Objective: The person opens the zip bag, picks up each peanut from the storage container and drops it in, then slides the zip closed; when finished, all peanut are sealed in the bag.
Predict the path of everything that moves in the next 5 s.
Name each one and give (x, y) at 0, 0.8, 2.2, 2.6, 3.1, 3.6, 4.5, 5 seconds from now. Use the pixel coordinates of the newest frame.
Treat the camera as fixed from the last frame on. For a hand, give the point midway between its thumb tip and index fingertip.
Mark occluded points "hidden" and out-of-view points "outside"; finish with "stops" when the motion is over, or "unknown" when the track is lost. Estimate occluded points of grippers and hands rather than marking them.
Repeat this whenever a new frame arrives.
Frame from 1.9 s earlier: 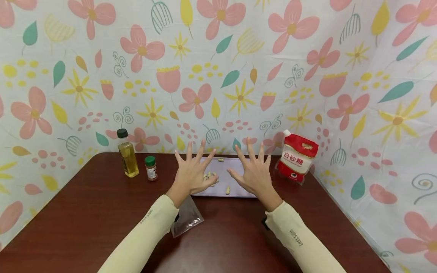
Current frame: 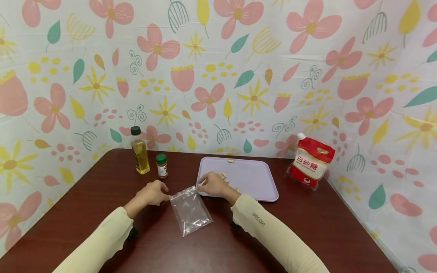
clear plastic zip bag: (190, 211) (193, 211) (201, 216) (209, 214) (210, 211) (212, 213) (215, 215) (212, 224)
left hand: (177, 194) (179, 201) (197, 188) (207, 187) (213, 188) (215, 188) (214, 188) (211, 186)
right hand: (204, 187) (204, 191) (218, 187) (226, 188) (226, 188) (224, 192) (223, 192) (229, 188)

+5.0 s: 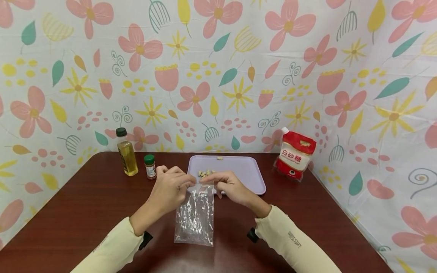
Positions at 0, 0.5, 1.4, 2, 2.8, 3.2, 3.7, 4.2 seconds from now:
clear plastic zip bag: (195, 215) (192, 212) (203, 203) (203, 206) (203, 205) (195, 198) (193, 195) (197, 194)
left hand: (198, 182) (202, 183) (200, 180) (199, 188) (202, 187) (213, 185) (208, 187) (213, 193)
right hand: (216, 183) (208, 189) (216, 185) (212, 190) (214, 198) (212, 199) stops

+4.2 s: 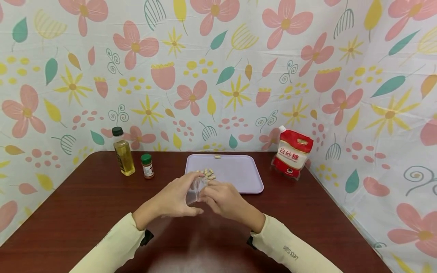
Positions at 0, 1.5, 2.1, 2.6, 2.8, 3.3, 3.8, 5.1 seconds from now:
clear plastic zip bag: (195, 193) (186, 191) (186, 190) (187, 191) (187, 190) stops
peanut in shell: hidden (224, 188) (224, 188) (223, 187) (224, 184) (216, 178) (206, 179) hidden
left hand: (211, 192) (199, 188) (200, 187) (201, 188) (201, 187) (201, 185) stops
right hand: (207, 200) (223, 178) (232, 183) (231, 186) (230, 184) (224, 179) (212, 181) (214, 176)

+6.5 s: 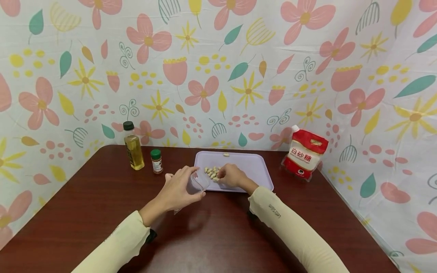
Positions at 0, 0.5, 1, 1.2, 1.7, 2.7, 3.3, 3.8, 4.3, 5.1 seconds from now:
right hand: (225, 180) (227, 176) (229, 174) (230, 174) (224, 179) (225, 175) (230, 170) (231, 173) stops

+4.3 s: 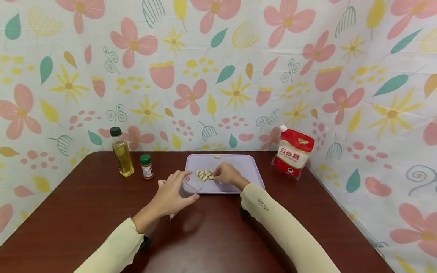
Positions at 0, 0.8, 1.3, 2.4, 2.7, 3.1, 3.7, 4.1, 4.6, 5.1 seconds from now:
peanut in shell: (212, 177) (212, 175) (210, 171) (201, 176) hidden hidden hidden hidden hidden hidden
right hand: (222, 178) (222, 176) (220, 172) (209, 176) (213, 172) (214, 174) (212, 177) stops

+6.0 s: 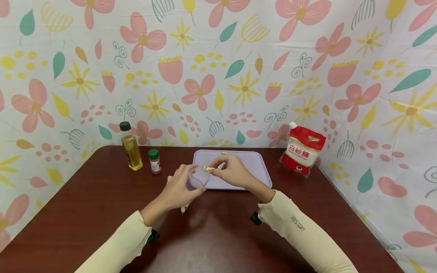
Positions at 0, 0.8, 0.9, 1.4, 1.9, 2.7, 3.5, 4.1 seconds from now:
right hand: (216, 171) (213, 175) (213, 174) (216, 168) (224, 164) (223, 169) stops

